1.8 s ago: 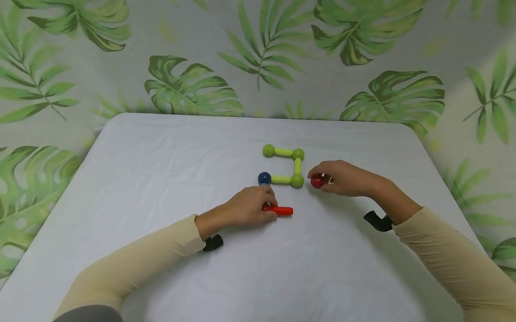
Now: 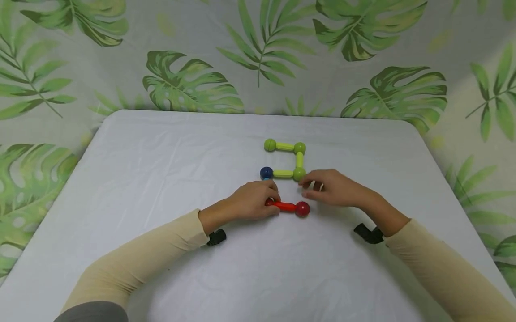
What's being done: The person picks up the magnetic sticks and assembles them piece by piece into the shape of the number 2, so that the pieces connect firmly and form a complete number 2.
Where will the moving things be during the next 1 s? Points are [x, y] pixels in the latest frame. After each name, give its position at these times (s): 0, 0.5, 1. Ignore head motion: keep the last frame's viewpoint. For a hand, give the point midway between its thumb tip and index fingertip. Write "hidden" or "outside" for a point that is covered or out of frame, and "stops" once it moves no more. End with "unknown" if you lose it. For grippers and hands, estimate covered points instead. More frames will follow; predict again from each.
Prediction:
left hand: [282, 208] [280, 204] [276, 199]
right hand: [304, 189] [297, 144] [293, 142]

